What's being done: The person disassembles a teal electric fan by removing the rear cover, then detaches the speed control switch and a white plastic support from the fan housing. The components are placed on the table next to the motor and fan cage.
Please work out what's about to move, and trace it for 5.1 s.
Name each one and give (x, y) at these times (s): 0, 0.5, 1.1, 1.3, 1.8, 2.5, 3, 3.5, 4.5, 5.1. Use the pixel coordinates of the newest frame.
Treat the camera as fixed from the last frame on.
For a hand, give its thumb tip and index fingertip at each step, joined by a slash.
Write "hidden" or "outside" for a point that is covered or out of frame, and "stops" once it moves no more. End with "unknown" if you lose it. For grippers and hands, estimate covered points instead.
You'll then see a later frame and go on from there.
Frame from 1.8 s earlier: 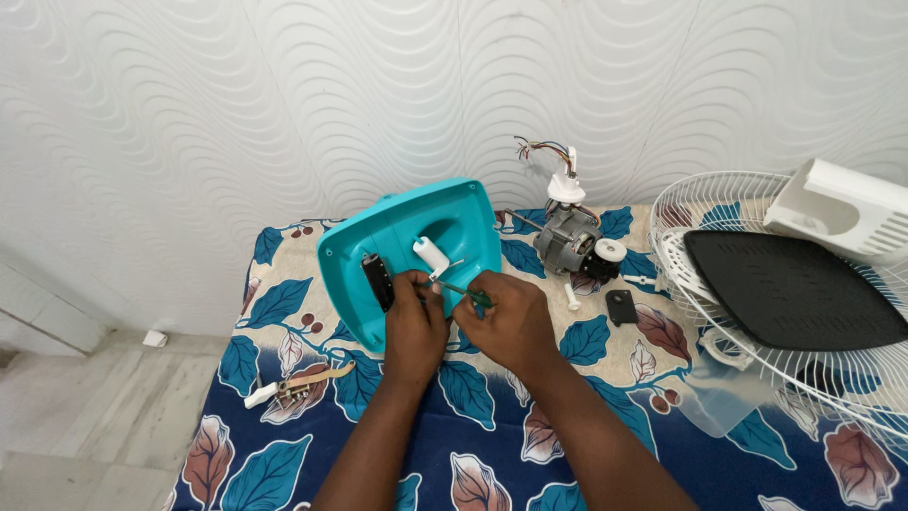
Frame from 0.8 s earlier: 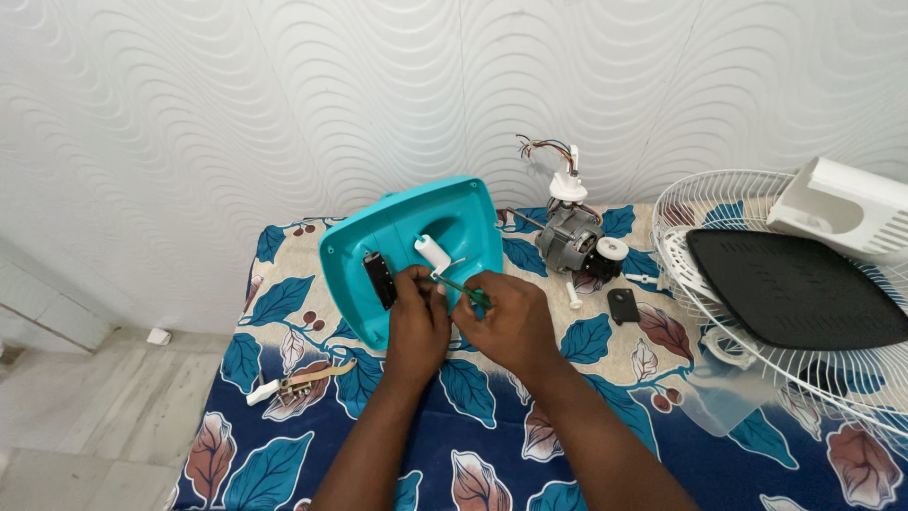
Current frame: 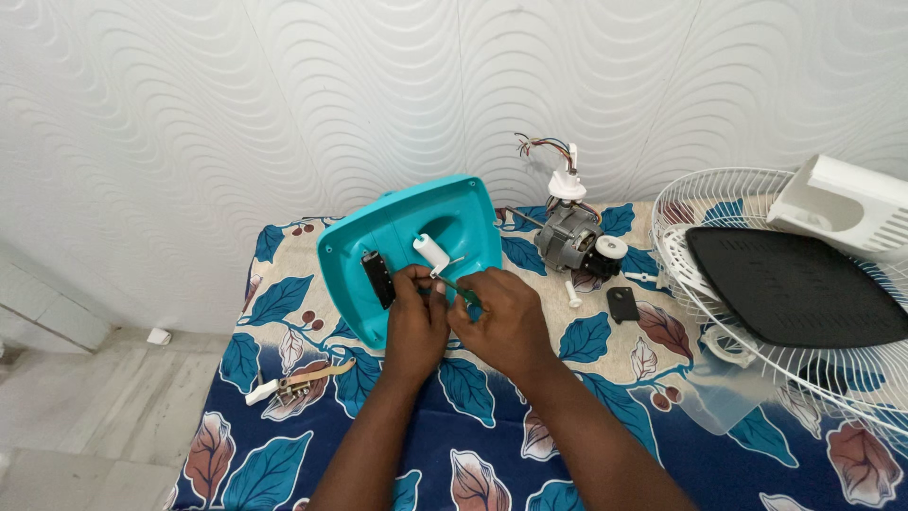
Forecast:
small white cylindrical part with mounting tab: (431, 253) (432, 252) (435, 251) (444, 254) (450, 255) (444, 252) (442, 252) (441, 251) (431, 248) (432, 248)
right hand: (457, 301)/(460, 286) (447, 291)/(469, 302) (452, 291)/(463, 282) (453, 287)/(460, 284) (446, 296)/(445, 282) (445, 293)/(450, 275) stops

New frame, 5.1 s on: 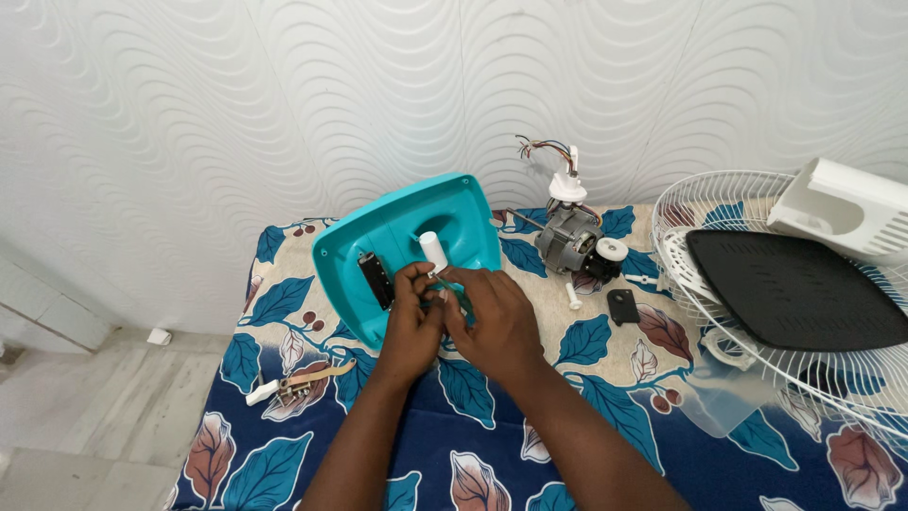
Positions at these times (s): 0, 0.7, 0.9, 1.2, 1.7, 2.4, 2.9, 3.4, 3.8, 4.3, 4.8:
green-handled screwdriver: (457, 295) (457, 296) (458, 296) (458, 296) (462, 296) (494, 269) (493, 272) (502, 268) stops
small white cylindrical part with mounting tab: (433, 251) (436, 250) (434, 251) (434, 252) (439, 254) (441, 258) (457, 268) (462, 262) (466, 260) (465, 267) (471, 262)
left hand: (445, 293)/(434, 265) (445, 294)/(433, 265) (445, 292)/(432, 264) (443, 295)/(432, 267) (443, 290)/(431, 266) (441, 287)/(435, 271) (443, 287)/(444, 278) (450, 291)/(448, 281) (448, 292)/(445, 281) (456, 296)/(449, 289) (459, 295)/(450, 287)
right hand: (446, 295)/(448, 274) (443, 299)/(448, 275) (445, 294)/(448, 274) (446, 295)/(448, 273) (448, 301)/(449, 280) (480, 275)/(477, 282) (453, 285)/(462, 264) (462, 280)/(488, 285) (467, 276)/(490, 282) stops

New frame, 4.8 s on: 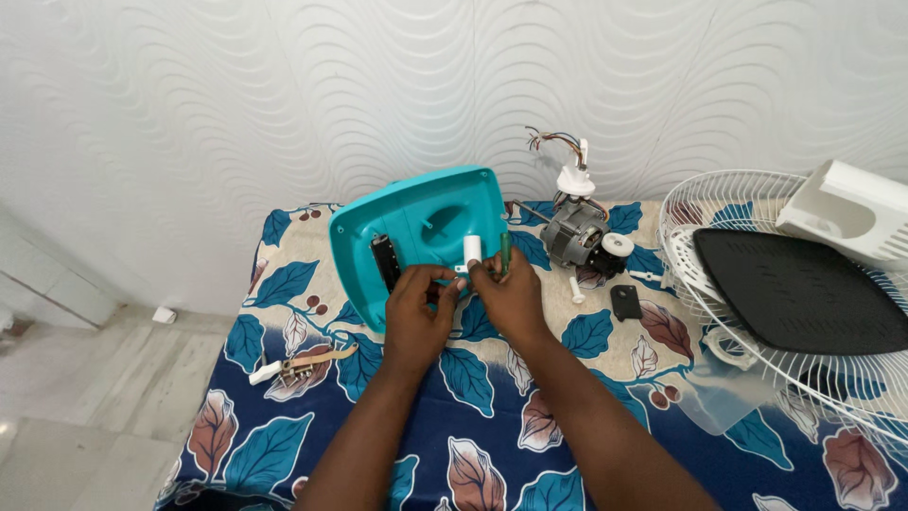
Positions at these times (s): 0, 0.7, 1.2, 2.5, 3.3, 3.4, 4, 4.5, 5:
green-handled screwdriver: (505, 255) (500, 253) (499, 255) (499, 256) (501, 251) (504, 250) (505, 245) (527, 242) (519, 251)
small white cylindrical part with mounting tab: (472, 251) (471, 252) (469, 251) (467, 253) (470, 248) (473, 248) (473, 242) (493, 238) (483, 261)
left hand: (461, 283)/(452, 275) (460, 284)/(450, 277) (463, 288)/(452, 283) (300, 372)/(293, 368) (308, 370)/(299, 365) (312, 369)/(303, 367) (374, 271)/(330, 255) (362, 267)/(364, 270) (345, 263)/(360, 262)
right hand: (471, 266)/(488, 271) (469, 266)/(490, 269) (469, 266)/(488, 269) (467, 269)/(488, 271) (470, 267)/(492, 267) (470, 265)/(492, 265) (473, 259)/(495, 260) (492, 254)/(516, 257) (491, 271)/(514, 269)

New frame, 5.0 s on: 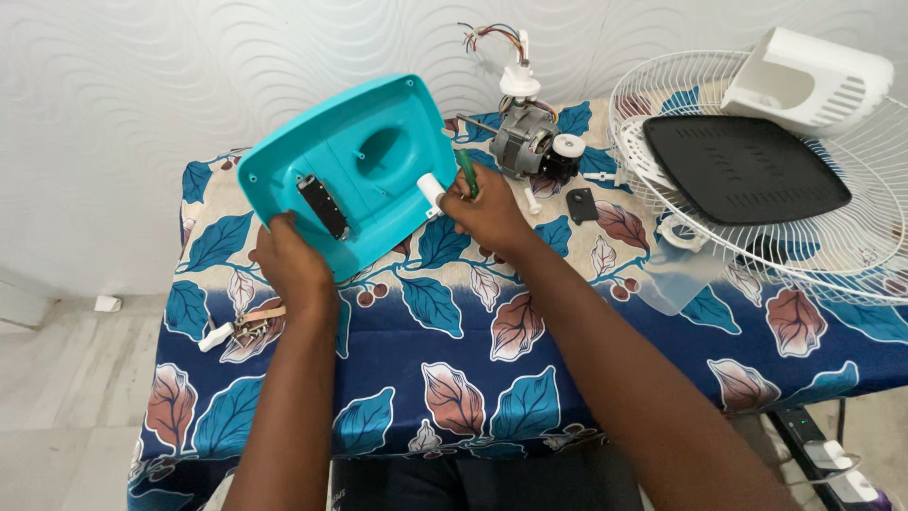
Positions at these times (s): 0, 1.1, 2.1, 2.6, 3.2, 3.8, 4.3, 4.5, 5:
teal plastic fan base housing: (350, 172) (348, 174) (349, 177) (349, 181) (350, 182) (350, 177) (330, 163) (334, 171) (335, 170)
green-handled screwdriver: (467, 175) (597, 155) (586, 145) (582, 143) (565, 140) (407, 230) (397, 244) (393, 244) (386, 244)
small white cylindrical part with mounting tab: (431, 190) (525, 170) (573, 183) hidden hidden (568, 184) stops
right hand: (441, 200)/(465, 194) (532, 180)/(575, 168) (559, 187)/(590, 158) (568, 177)/(586, 159) (545, 132)/(557, 153) (385, 240)/(392, 235) (378, 251)/(379, 238) (373, 252)/(376, 243) (369, 253)/(374, 237)

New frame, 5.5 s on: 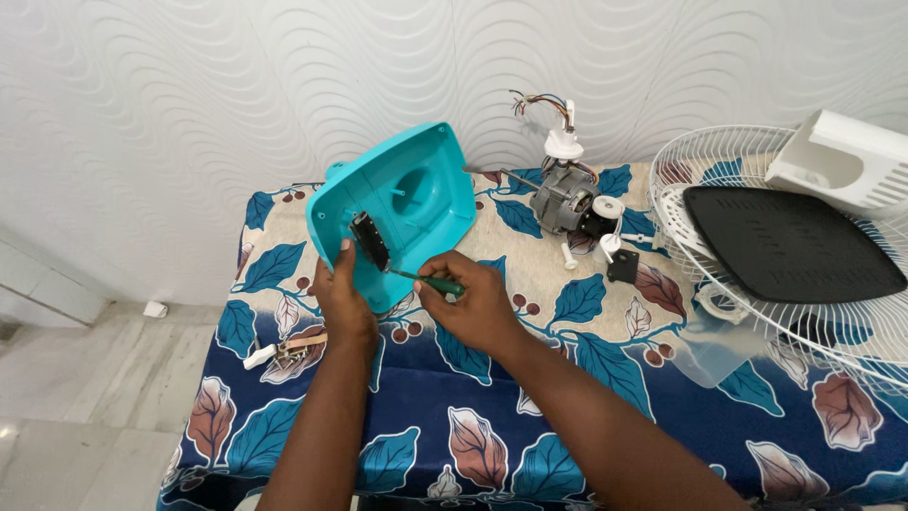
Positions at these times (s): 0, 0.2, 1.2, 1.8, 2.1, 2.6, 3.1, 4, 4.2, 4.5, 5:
teal plastic fan base housing: (393, 213) (393, 213) (393, 213) (394, 213) (395, 210) (396, 212) (396, 211) (396, 212) (399, 214) (412, 215) (414, 215)
green-handled screwdriver: (433, 282) (433, 285) (429, 291) (433, 291) (434, 288) (438, 287) (431, 291) (430, 295) (441, 285) (450, 272) (427, 279)
left hand: (346, 242)/(351, 230) (346, 240)/(351, 228) (345, 240)/(358, 229) (356, 239)/(359, 230) (380, 242)/(370, 240) (377, 241)/(369, 239) (376, 242)/(367, 238) (376, 242)/(368, 237) (377, 244)/(371, 236) (394, 249)/(378, 236) (398, 251)/(381, 237)
right hand: (418, 288)/(424, 274) (418, 293)/(422, 279) (415, 299)/(422, 287) (408, 294)/(428, 289) (412, 290)/(429, 287) (414, 285)/(431, 289) (418, 297)/(415, 280) (422, 301)/(413, 290) (419, 290)/(423, 286) (426, 271)/(432, 277) (419, 286)/(421, 273)

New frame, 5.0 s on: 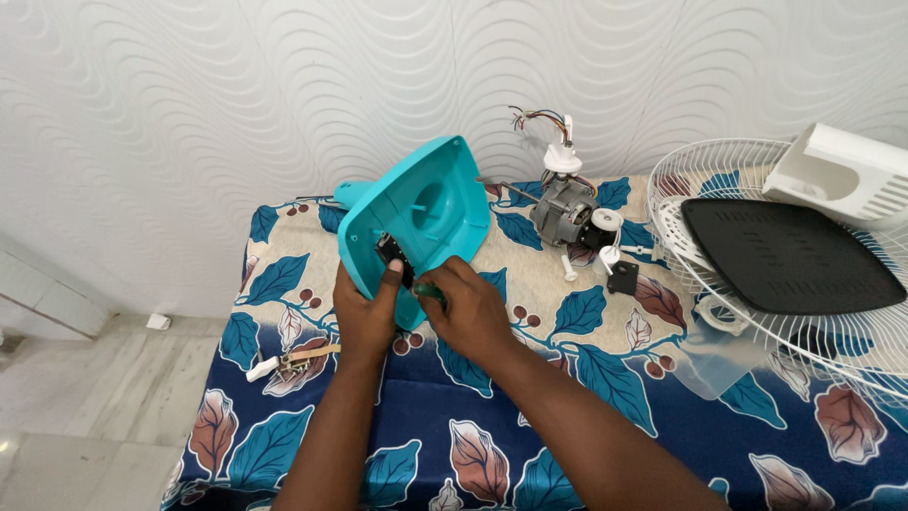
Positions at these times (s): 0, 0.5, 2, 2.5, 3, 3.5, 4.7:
teal plastic fan base housing: (414, 226) (416, 227) (415, 227) (415, 228) (416, 228) (417, 228) (391, 235)
left hand: (398, 262)/(382, 248) (399, 262)/(382, 247) (399, 263)/(383, 250) (399, 263)/(382, 249) (398, 263)/(382, 250) (398, 263)/(383, 251) (366, 271)/(327, 249)

